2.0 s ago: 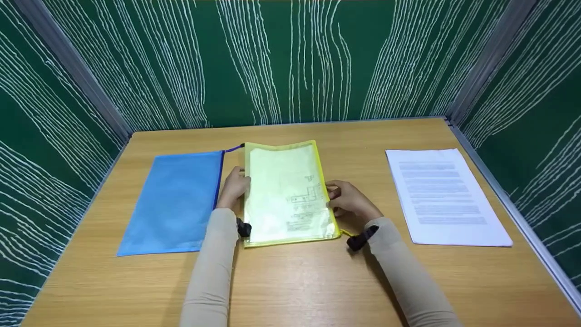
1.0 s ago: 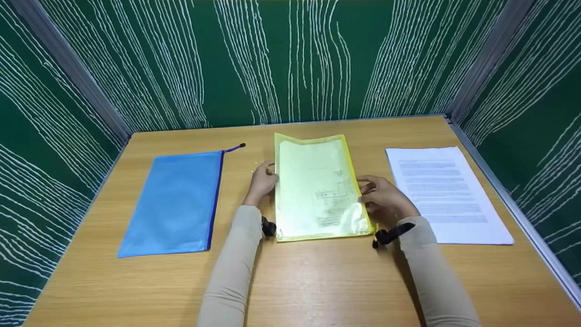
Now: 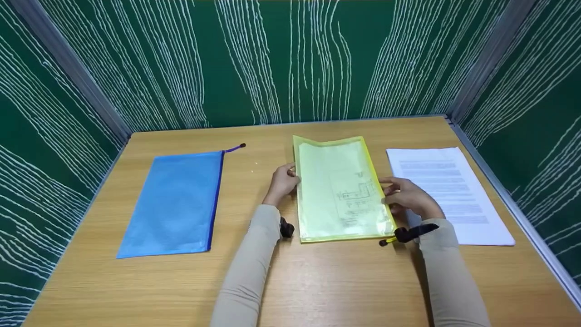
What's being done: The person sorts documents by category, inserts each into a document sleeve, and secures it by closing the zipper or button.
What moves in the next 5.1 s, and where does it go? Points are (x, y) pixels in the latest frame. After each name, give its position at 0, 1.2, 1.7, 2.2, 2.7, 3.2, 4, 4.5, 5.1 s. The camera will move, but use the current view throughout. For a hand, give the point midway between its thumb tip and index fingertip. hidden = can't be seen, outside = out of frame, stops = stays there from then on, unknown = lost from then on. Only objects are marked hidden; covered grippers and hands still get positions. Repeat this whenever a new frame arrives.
left hand: (308, 168) (311, 174) (308, 169) (307, 169) (295, 167) (277, 165) (243, 170) (230, 178) (229, 180)
right hand: (390, 189) (391, 193) (391, 189) (395, 177) (416, 171) (447, 173) (477, 186) (469, 190) (470, 192)

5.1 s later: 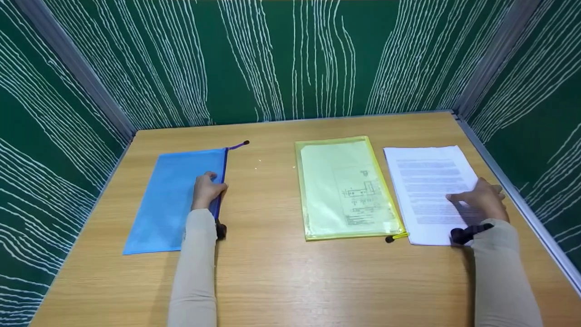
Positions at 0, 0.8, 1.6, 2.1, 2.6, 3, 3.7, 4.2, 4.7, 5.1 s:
blue zipper document sleeve: (180, 200) (180, 200) (179, 199) (185, 198) (186, 198) (190, 197) (204, 195) (218, 193) (223, 192) (223, 192)
stack of printed white papers: (438, 193) (440, 196) (436, 191) (429, 187) (429, 181) (414, 186) (400, 184) (390, 178) (384, 177) (375, 177)
left hand: (232, 177) (232, 178) (233, 177) (240, 179) (240, 180) (244, 179) (261, 179) (273, 176) stops
right hand: (476, 189) (498, 185) (492, 185) (484, 179) (483, 171) (470, 175) (454, 171) (443, 165) (434, 166) (424, 166)

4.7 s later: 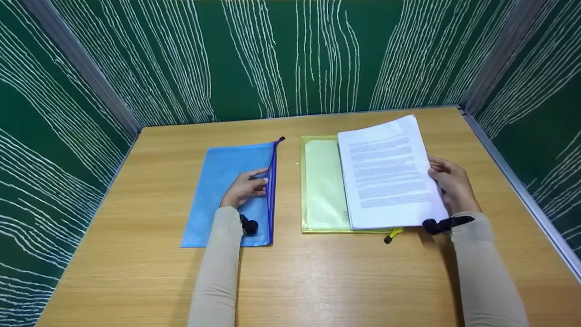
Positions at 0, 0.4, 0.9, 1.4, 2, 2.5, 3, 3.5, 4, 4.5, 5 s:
blue zipper document sleeve: (226, 188) (227, 188) (235, 186) (243, 185) stops
stack of printed white papers: (388, 174) (379, 174) (366, 176) (350, 179) (341, 183) (336, 185) (333, 187) (330, 184) (327, 184) stops
left hand: (280, 172) (280, 172) (289, 171) (297, 171) (297, 171) (296, 171) (297, 171) (297, 171) stops
right hand: (439, 162) (428, 162) (414, 162) (398, 163) (387, 166) (381, 167) (378, 172) (378, 173) (373, 171) (373, 168) (369, 170)

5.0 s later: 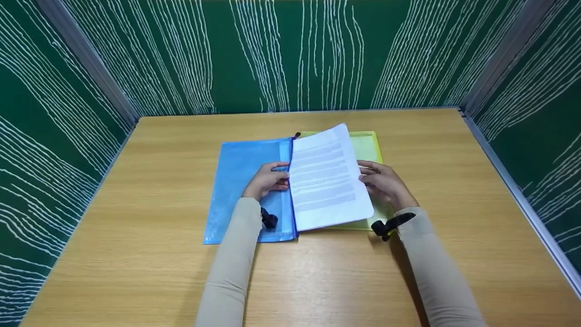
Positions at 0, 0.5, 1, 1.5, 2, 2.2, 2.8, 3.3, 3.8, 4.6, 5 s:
stack of printed white papers: (325, 180) (321, 180) (318, 181) (314, 182) (309, 181) (308, 181) (306, 182) (303, 183) (301, 183) (298, 185) (296, 185)
right hand: (370, 168) (362, 170) (354, 172) (343, 173) (334, 175) (332, 176) (327, 177) (322, 178) (317, 180) (311, 182) (310, 184)

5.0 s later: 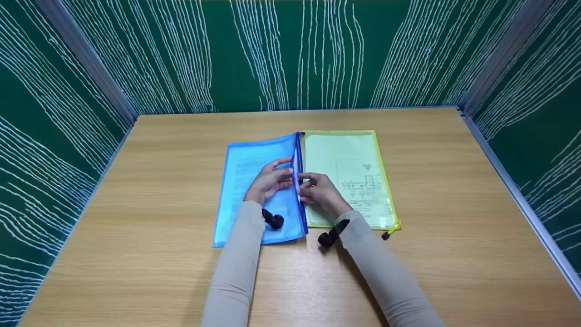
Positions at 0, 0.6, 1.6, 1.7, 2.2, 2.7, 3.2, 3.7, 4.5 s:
blue zipper document sleeve: (247, 183) (247, 183) (252, 187) (252, 187) (257, 188) (257, 188) (265, 189) (263, 191) hidden
left hand: (304, 163) (304, 164) (310, 169) (310, 169) (310, 163) (302, 150) (302, 151) (300, 157) unknown
right hand: (310, 183) (309, 184) (323, 177) (324, 176) (332, 170) (334, 163) (331, 156) (325, 150) (318, 142)

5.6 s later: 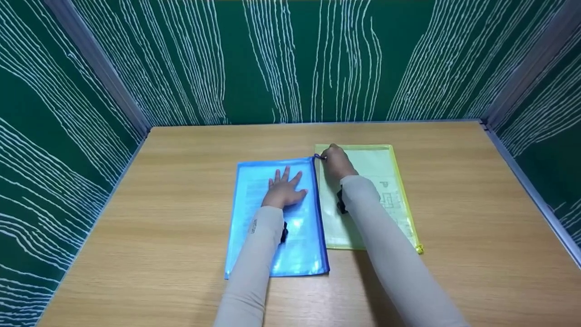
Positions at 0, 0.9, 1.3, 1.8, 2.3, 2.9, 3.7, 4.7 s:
right hand: (334, 157) (341, 170) (340, 171) (343, 176) (344, 179) (344, 182) (343, 187) (347, 198)

